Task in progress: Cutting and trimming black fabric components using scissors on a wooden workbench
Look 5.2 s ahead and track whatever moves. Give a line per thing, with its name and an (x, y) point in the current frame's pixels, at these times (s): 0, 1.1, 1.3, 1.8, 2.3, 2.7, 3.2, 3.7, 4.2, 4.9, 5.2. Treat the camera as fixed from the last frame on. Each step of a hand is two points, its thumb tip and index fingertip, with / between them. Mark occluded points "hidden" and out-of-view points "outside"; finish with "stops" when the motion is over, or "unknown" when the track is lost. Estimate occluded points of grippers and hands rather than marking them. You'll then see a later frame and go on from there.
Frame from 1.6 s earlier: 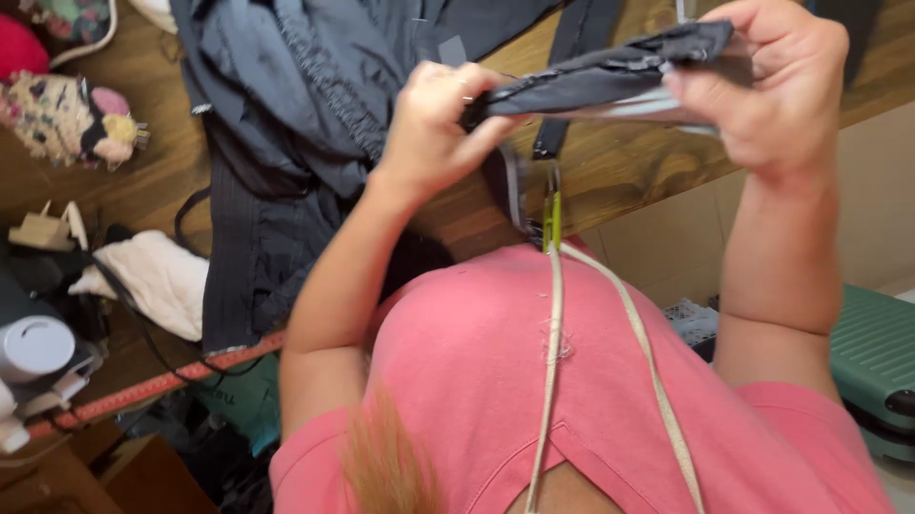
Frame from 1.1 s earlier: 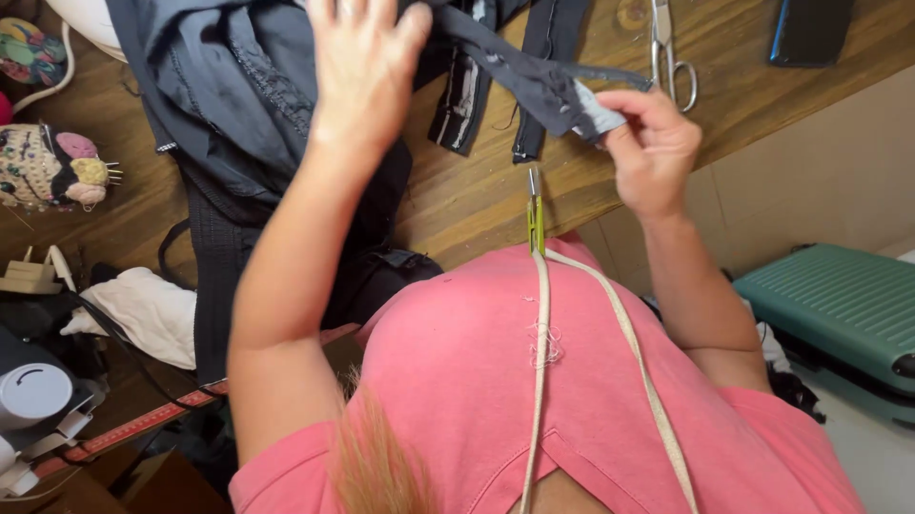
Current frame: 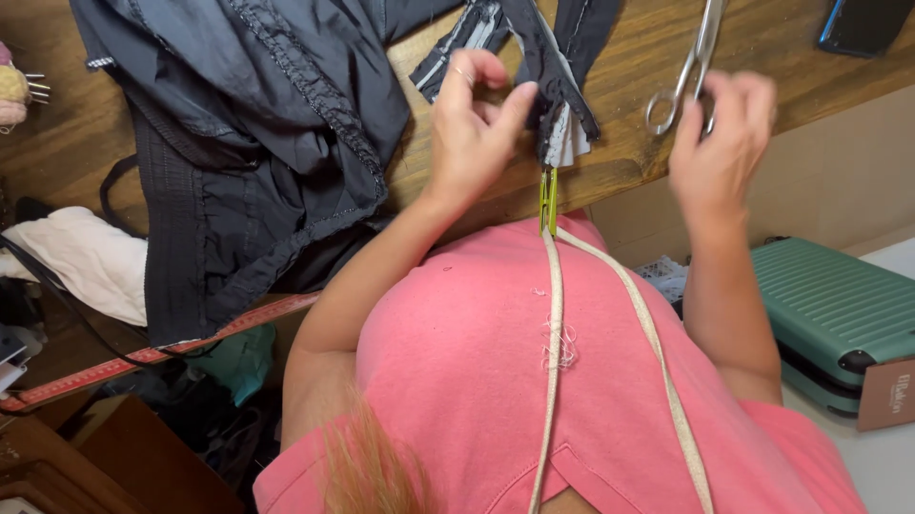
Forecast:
large silver scissors: (696, 64) (611, 184) (603, 176) (588, 178) (599, 187) (569, 191) (563, 181) (553, 144) (545, 146) (540, 149) (536, 140)
black fabric strip with grey lining: (548, 71) (546, 89) (541, 84) (542, 85) (553, 84) (544, 83) (551, 86) (545, 91) (539, 90) (539, 79) (533, 78)
left hand: (534, 90)/(502, 76) (548, 127)/(541, 130) (546, 129)/(540, 134) (541, 135)/(535, 141) (533, 111)/(527, 96) (538, 111)/(530, 120) (549, 121)/(548, 124) (561, 133)/(555, 134) (556, 138)/(552, 136) (520, 102)/(537, 116) (522, 108)/(534, 127)
right hand: (695, 99)/(706, 75) (674, 247)/(636, 235) (666, 235)/(631, 226) (620, 234)/(623, 228) (630, 253)/(636, 240) (646, 250)/(610, 243) (622, 247)/(588, 239) (638, 197)/(549, 207) (629, 198)/(565, 207) (579, 224)/(545, 210) (584, 210)/(542, 196)

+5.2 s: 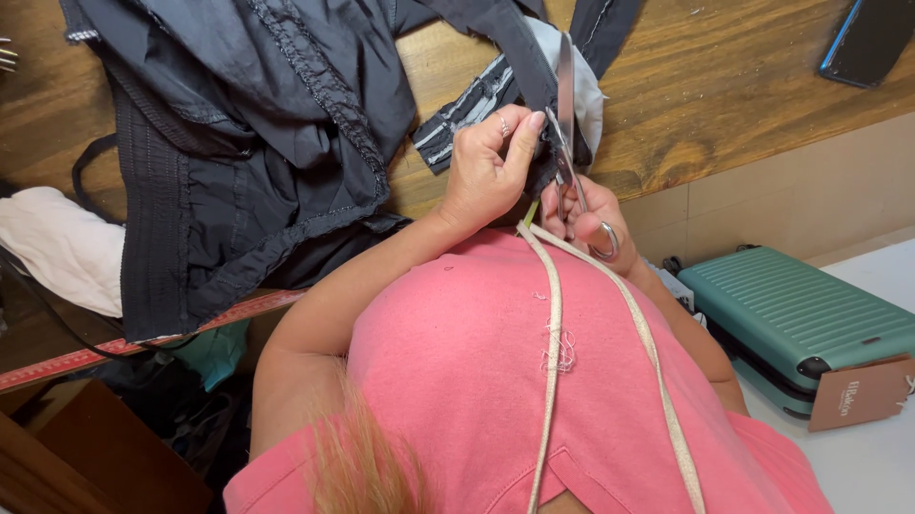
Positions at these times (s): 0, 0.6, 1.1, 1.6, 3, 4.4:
large silver scissors: (569, 164) (592, 188) (564, 167) (585, 186) (585, 192) (574, 173)
black fabric strip with grey lining: (548, 86) (542, 98) (545, 91) (541, 95) (533, 102) (526, 105)
left hand: (534, 115)/(544, 136) (515, 113)/(515, 136) (523, 120)/(525, 141) (516, 119)/(513, 139) (515, 140)/(505, 158) (541, 172)/(529, 184)
right hand: (588, 223)/(543, 204) (645, 247)/(588, 243) (589, 216)/(554, 217) (615, 248)/(585, 239) (616, 256)/(589, 247) (585, 226)/(577, 225)

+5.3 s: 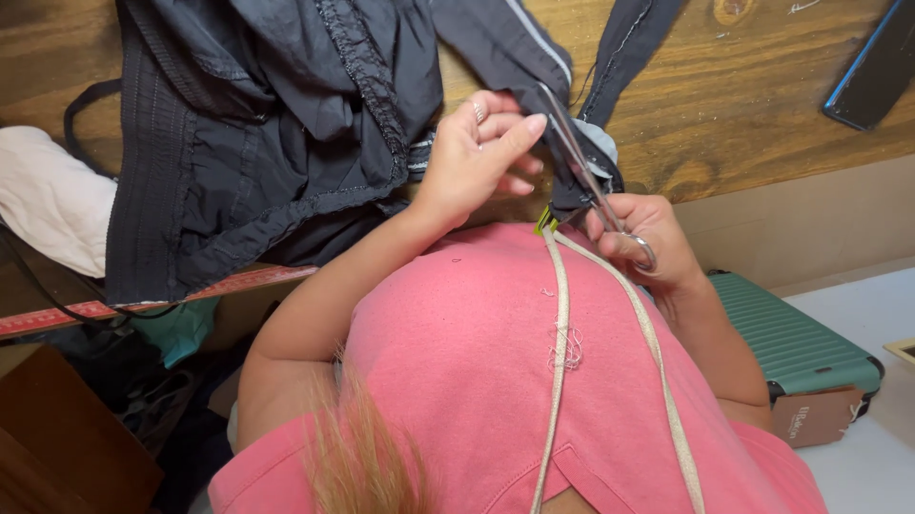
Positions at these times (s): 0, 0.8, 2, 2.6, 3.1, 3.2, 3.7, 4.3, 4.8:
large silver scissors: (589, 178) (584, 169) (572, 178) (718, 37) (777, 15) (759, 25) (638, 133) (636, 126) (623, 105)
black fabric strip with grey lining: (546, 94) (551, 100) (544, 90) (605, 72) (606, 52) (598, 57) (584, 57) (582, 43) (573, 51)
left hand: (538, 120)/(518, 117) (556, 143)/(559, 135) (512, 70)/(513, 87) (579, 79)/(582, 78) (586, 41)/(568, 53) (578, 39)/(573, 40) (561, 22)/(527, 48) (564, 30)/(558, 24) (578, 59)/(545, 79)
right hand: (596, 243)/(593, 236) (624, 232)/(580, 227) (594, 244)/(593, 234) (644, 74)/(677, 52) (637, 47)/(690, 42) (664, 45)/(710, 34) (675, 202)/(637, 202) (668, 190)/(634, 189) (655, 163)/(633, 163)

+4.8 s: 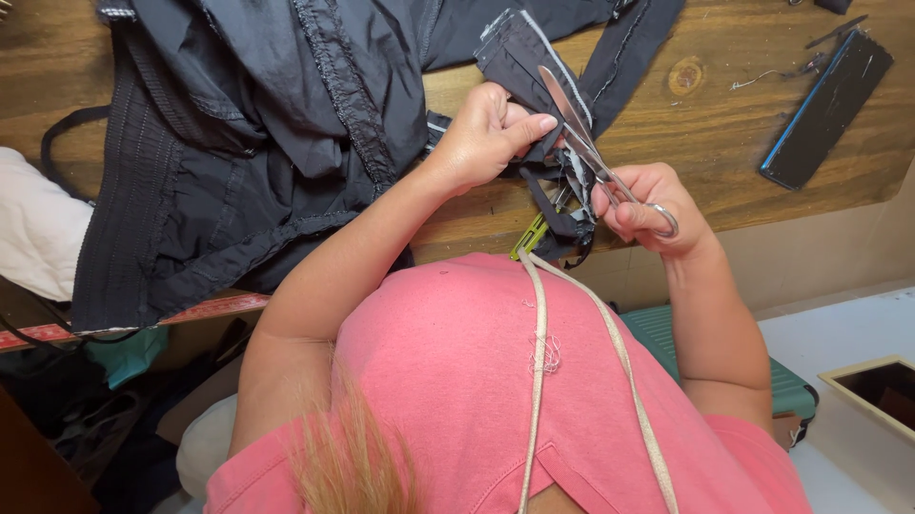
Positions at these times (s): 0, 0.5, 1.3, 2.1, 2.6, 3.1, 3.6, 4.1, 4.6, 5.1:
large silver scissors: (593, 160) (588, 161) (580, 134) (593, 121) (581, 114) (566, 112) (585, 108) (611, 99) (601, 100) (629, 170)
black fabric strip with grey lining: (550, 111) (542, 115) (547, 78) (585, 73) (587, 76) (586, 66) (589, 62) (593, 70) (584, 78) (567, 65)
left hand: (554, 119)/(525, 133) (547, 130)/(552, 128) (539, 87)/(498, 81) (577, 101)/(554, 12) (571, 104)/(564, 27) (562, 12)/(566, 44) (561, 8)/(558, 47) (594, 46)/(568, 90) (576, 30)/(564, 72) outside/(538, 16)
right hand: (620, 215)/(601, 211) (620, 228)/(605, 219) (602, 201)/(576, 187) (585, 193)/(557, 171) (558, 184)/(561, 187) (525, 181)/(549, 183) (586, 187)/(559, 170) (584, 176)/(581, 150) (584, 183)/(585, 167) (644, 245)/(625, 223)

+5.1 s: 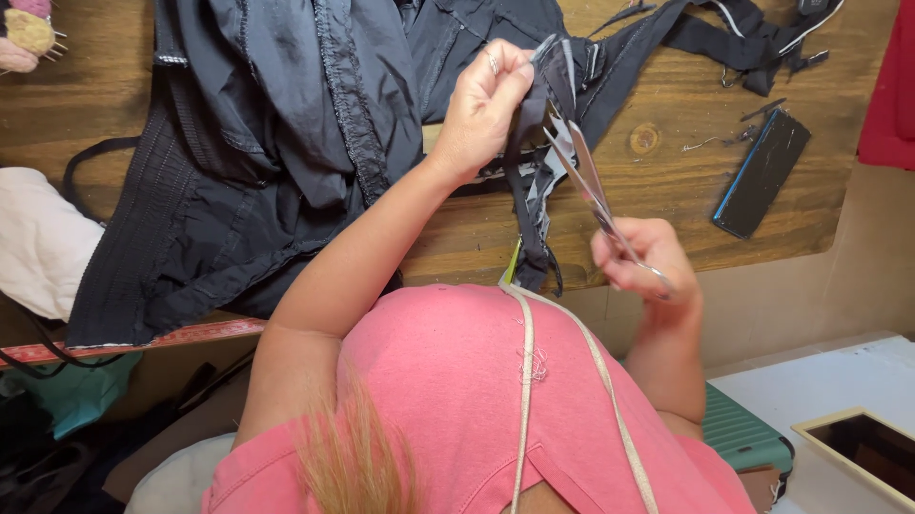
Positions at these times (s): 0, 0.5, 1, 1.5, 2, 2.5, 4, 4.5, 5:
large silver scissors: (600, 211) (617, 190) (610, 151) (596, 146) (660, 127) (669, 167) (688, 210) (688, 210) (651, 229)
black fabric strip with grey lining: (546, 121) (569, 124) (584, 127) (585, 127) (572, 154) (557, 173) hidden (567, 152) (529, 169)
left hand: (526, 69)/(523, 82) (563, 71)/(551, 90) (587, 97)/(573, 110) (582, 99)/(571, 111) (528, 75)/(519, 85) (487, 231)/(485, 171) (640, 258)/(639, 188) (558, 180)/(552, 166) (507, 199)/(500, 174)
right hand: (617, 276)/(599, 258) (622, 253)/(600, 236) (595, 217)/(583, 196) (574, 209)/(573, 199) (601, 188)/(605, 172) (632, 202)/(653, 195) unknown

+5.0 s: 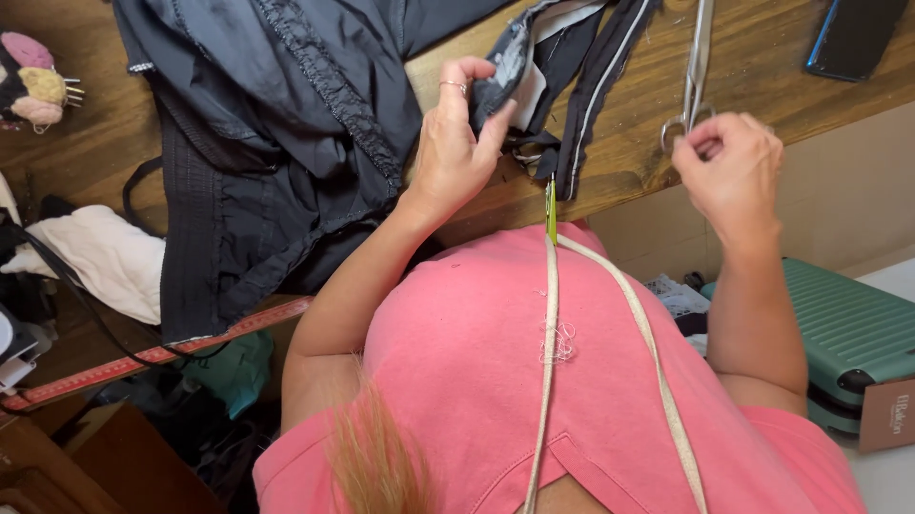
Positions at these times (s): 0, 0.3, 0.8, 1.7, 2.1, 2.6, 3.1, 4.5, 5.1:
large silver scissors: (693, 93) (692, 126) (586, 81) (595, 111) (580, 113) (569, 168) (579, 167) (568, 157) (571, 163)
black fabric strip with grey lining: (522, 64) (520, 93) (520, 106) (523, 113) (530, 111) (523, 111) (523, 108) (525, 102) (518, 93)
left hand: (505, 108)/(490, 80) (490, 107)/(489, 120) (490, 128)/(497, 118) (514, 119)/(510, 123) (529, 157)/(532, 124) (526, 145)/(525, 107) (532, 144)/(525, 94) (539, 156)/(514, 93) (500, 127)/(502, 121)
right hand: (684, 140)/(691, 142) (691, 193)/(723, 143) (527, 144)/(576, 84) (537, 139)/(575, 127) (542, 140)/(564, 130) (553, 216)/(602, 180) (577, 206)/(632, 177) (556, 217)/(612, 168) (577, 217)/(631, 173)

